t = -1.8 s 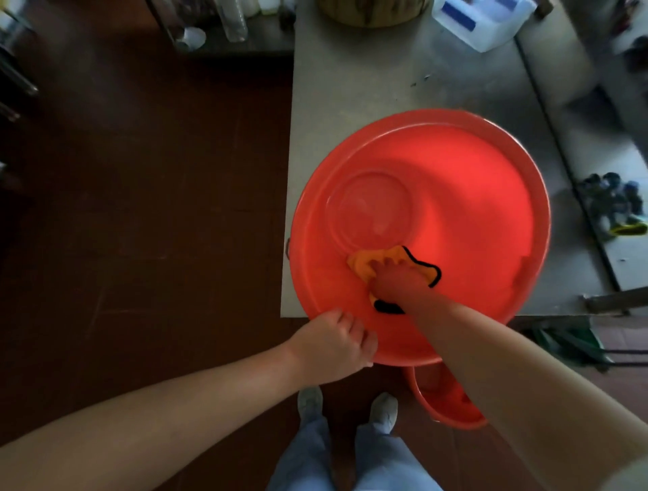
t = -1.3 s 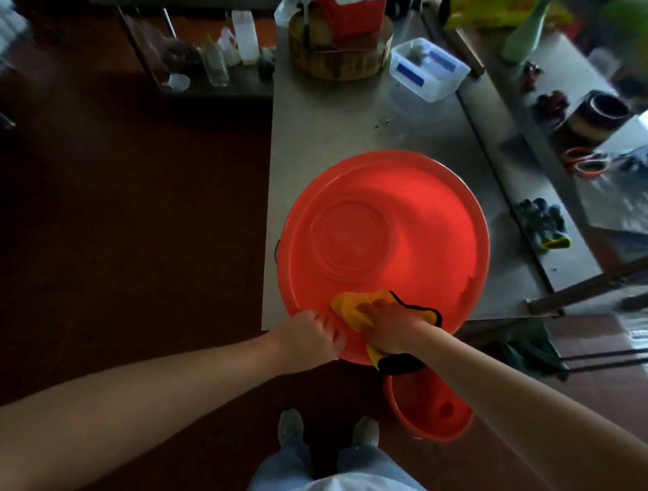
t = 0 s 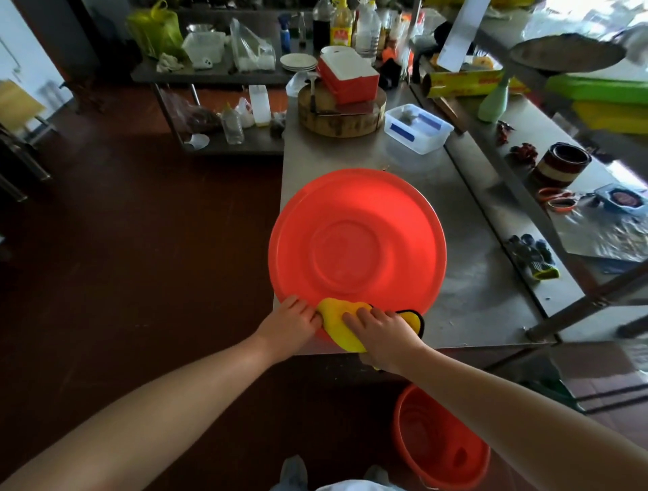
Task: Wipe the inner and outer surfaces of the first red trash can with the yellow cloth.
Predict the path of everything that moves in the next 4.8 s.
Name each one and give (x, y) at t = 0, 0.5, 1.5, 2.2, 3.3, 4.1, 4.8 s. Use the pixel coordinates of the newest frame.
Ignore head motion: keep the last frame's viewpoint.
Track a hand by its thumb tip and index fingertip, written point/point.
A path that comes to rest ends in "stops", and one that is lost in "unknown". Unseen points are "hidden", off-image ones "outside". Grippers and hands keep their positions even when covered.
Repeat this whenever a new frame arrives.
large red plastic trash can: (356, 255) (366, 252) (375, 265) (390, 272) (383, 277) (376, 275) (376, 271)
yellow cloth with black trim: (360, 324) (378, 316) (363, 316) (377, 305) (385, 316) (388, 323) (372, 332)
left hand: (307, 325)/(311, 319) (294, 288)/(301, 281) (324, 334)/(342, 319) (331, 336)/(347, 328) (323, 337)/(334, 326) (327, 354)/(332, 326) (328, 345)/(324, 321)
right hand: (369, 357)/(351, 319) (391, 341)/(368, 307) (346, 311)/(347, 300) (364, 302)/(364, 296) (372, 317)/(366, 304) (377, 326)/(369, 309) (361, 330)/(358, 312)

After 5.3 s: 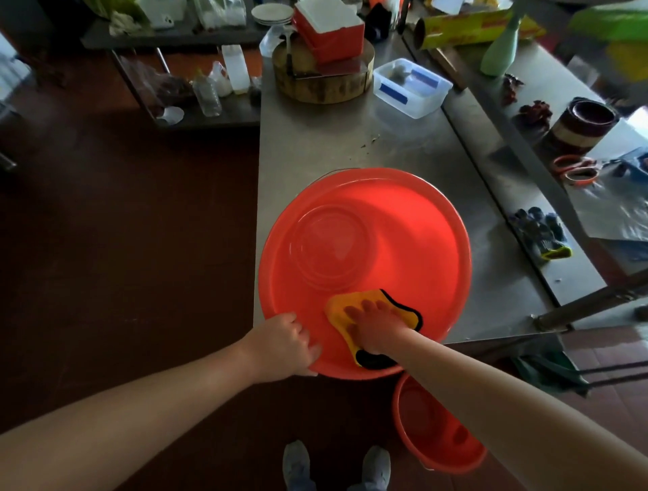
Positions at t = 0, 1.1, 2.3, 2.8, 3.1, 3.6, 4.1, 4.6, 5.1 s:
large red plastic trash can: (364, 271) (367, 266) (366, 267) (370, 244) (375, 246) (348, 252) (357, 257) (362, 268) (373, 277)
yellow cloth with black trim: (369, 322) (379, 342) (382, 344) (369, 320) (368, 324) (358, 329) (366, 337) (339, 316) (381, 301)
left hand: (316, 374)/(308, 343) (313, 371)/(306, 338) (281, 322)/(284, 309) (309, 336)/(311, 302) (320, 321)/(311, 311) (266, 315)/(277, 288) (318, 358)/(323, 334) (310, 365)/(305, 337) (311, 356)/(311, 339)
right hand: (352, 325)/(349, 309) (358, 343)/(356, 320) (380, 391)/(362, 330) (390, 361)/(365, 316) (383, 365)/(362, 313) (380, 371)/(354, 322) (348, 353)/(358, 314) (323, 313)/(326, 299) (364, 305)/(365, 293)

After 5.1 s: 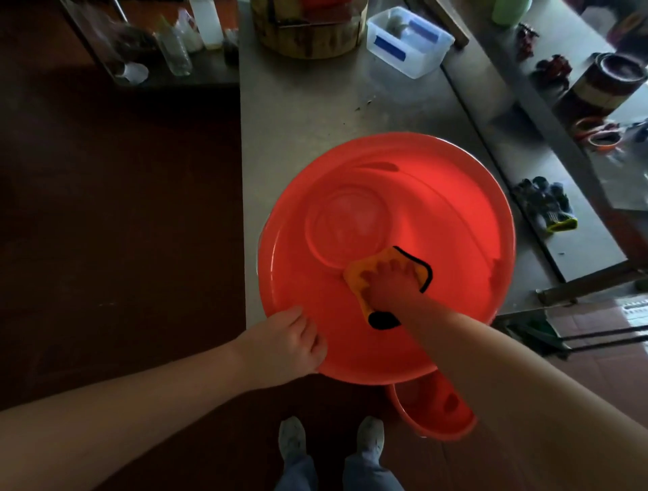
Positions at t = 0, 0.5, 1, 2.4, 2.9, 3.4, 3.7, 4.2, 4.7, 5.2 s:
large red plastic trash can: (386, 257) (371, 244) (382, 258) (386, 266) (395, 252) (382, 253) (393, 258) (383, 245) (390, 256) (397, 247)
yellow cloth with black trim: (387, 281) (376, 298) (360, 325) (372, 332) (370, 286) (388, 338) (383, 326) (367, 288) (405, 351) (401, 332)
left hand: (319, 349)/(317, 330) (322, 358)/(309, 340) (318, 361)/(307, 354) (324, 368)/(313, 359) (326, 363)/(313, 367) (321, 358)/(308, 347) (328, 357)/(312, 352) (314, 346)/(307, 351) (313, 338)/(302, 332) (296, 304)/(295, 282)
right hand: (368, 286)/(368, 272) (357, 301)/(355, 285) (347, 342)/(338, 322) (366, 347)/(354, 317) (346, 290)/(351, 276) (362, 336)/(354, 318) (355, 326)/(354, 304) (347, 292)/(347, 281) (381, 364)/(371, 322) (434, 367)/(388, 323)

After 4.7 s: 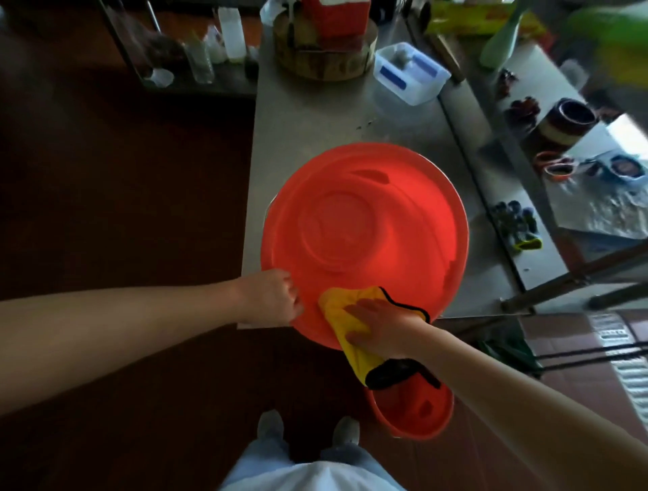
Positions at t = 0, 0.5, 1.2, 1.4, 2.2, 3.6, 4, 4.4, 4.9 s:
large red plastic trash can: (364, 246) (370, 239) (372, 232) (370, 236) (371, 250) (363, 238) (369, 254) (365, 254) (376, 260)
yellow cloth with black trim: (371, 329) (368, 311) (379, 303) (376, 305) (355, 285) (334, 290) (387, 292) (362, 312) (359, 321)
left hand: (294, 307)/(285, 302) (283, 276)/(284, 260) (294, 279)/(298, 269) (288, 290)/(299, 271) (294, 317)/(289, 295) (290, 318)/(281, 299) (289, 304)/(281, 304) (298, 311)/(290, 306) (296, 307)/(284, 305)
right hand: (349, 336)/(346, 303) (392, 342)/(359, 303) (401, 334)/(371, 291) (400, 334)/(367, 295) (336, 280)/(339, 270) (319, 292)/(322, 279) (372, 302)/(370, 288) (359, 322)/(350, 299) (341, 326)/(345, 307)

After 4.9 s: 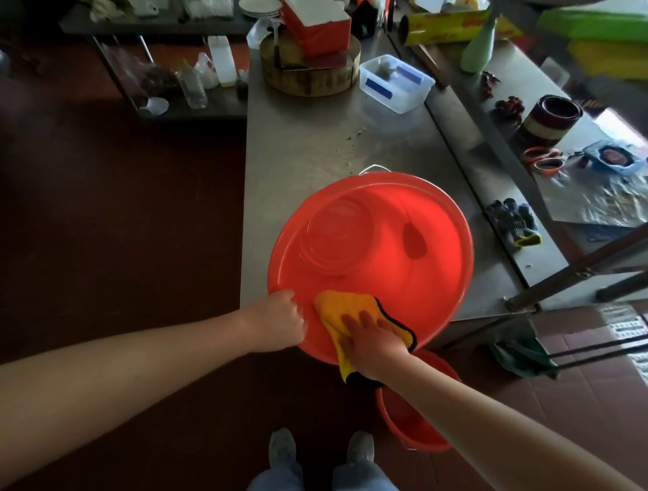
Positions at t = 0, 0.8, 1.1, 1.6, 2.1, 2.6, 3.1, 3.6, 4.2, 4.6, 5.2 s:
large red plastic trash can: (371, 267) (360, 252) (360, 255) (357, 250) (366, 251) (363, 262) (361, 262) (363, 244) (386, 248) (378, 257) (389, 265)
yellow cloth with black trim: (359, 330) (353, 282) (351, 308) (383, 304) (356, 285) (361, 322) (382, 328) (377, 314) (372, 315) (357, 290) (349, 294)
left hand: (294, 320)/(282, 319) (291, 325)/(283, 325) (291, 330)/(283, 323) (303, 328)/(292, 317) (290, 317)/(281, 324) (290, 331)/(283, 318) (268, 280)/(270, 281) (271, 296)/(293, 278) (329, 309)/(329, 303) (310, 336)/(309, 336) (309, 338)/(300, 342)
right hand: (341, 336)/(345, 316) (334, 284)/(336, 278) (330, 304)/(332, 294) (356, 308)/(359, 294) (336, 287)/(337, 278) (343, 324)/(338, 306) (399, 359)/(371, 321) (411, 352)/(388, 324) (360, 321)/(354, 304) (340, 289)/(341, 276) (328, 288)/(332, 280)

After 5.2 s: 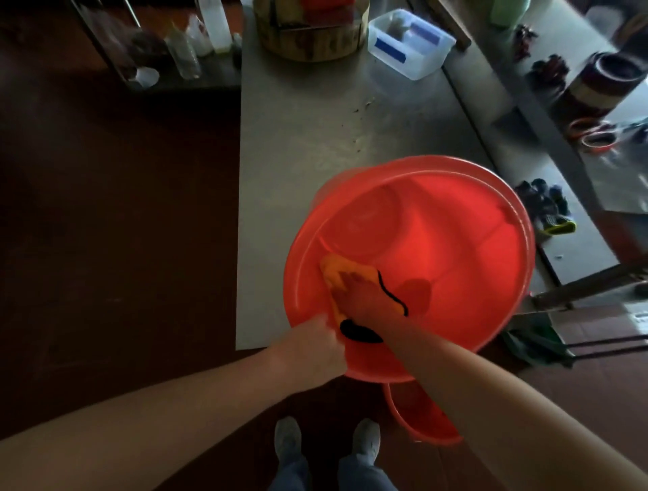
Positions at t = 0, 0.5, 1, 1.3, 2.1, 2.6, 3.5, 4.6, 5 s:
large red plastic trash can: (407, 267) (410, 270) (401, 266) (398, 264) (380, 268) (380, 276) (382, 243) (387, 259) (372, 230)
yellow cloth with black trim: (357, 294) (423, 278) (388, 314) (424, 294) (416, 303) (401, 316) (366, 291) (378, 281) (376, 278)
left hand: (312, 354)/(302, 358) (330, 343)/(325, 345) (322, 341)/(311, 348) (317, 332)/(309, 331) (297, 334)/(318, 321) (285, 332)/(299, 322) (294, 316)/(303, 313) (272, 316)/(278, 318) (283, 292)/(305, 294)
right hand: (334, 287)/(339, 276) (404, 294)/(406, 277) (379, 320)/(373, 297) (409, 310)/(403, 290) (401, 322)/(396, 298) (391, 329)/(385, 306) (348, 295)/(352, 283) (368, 283)/(365, 276) (379, 280)/(367, 271)

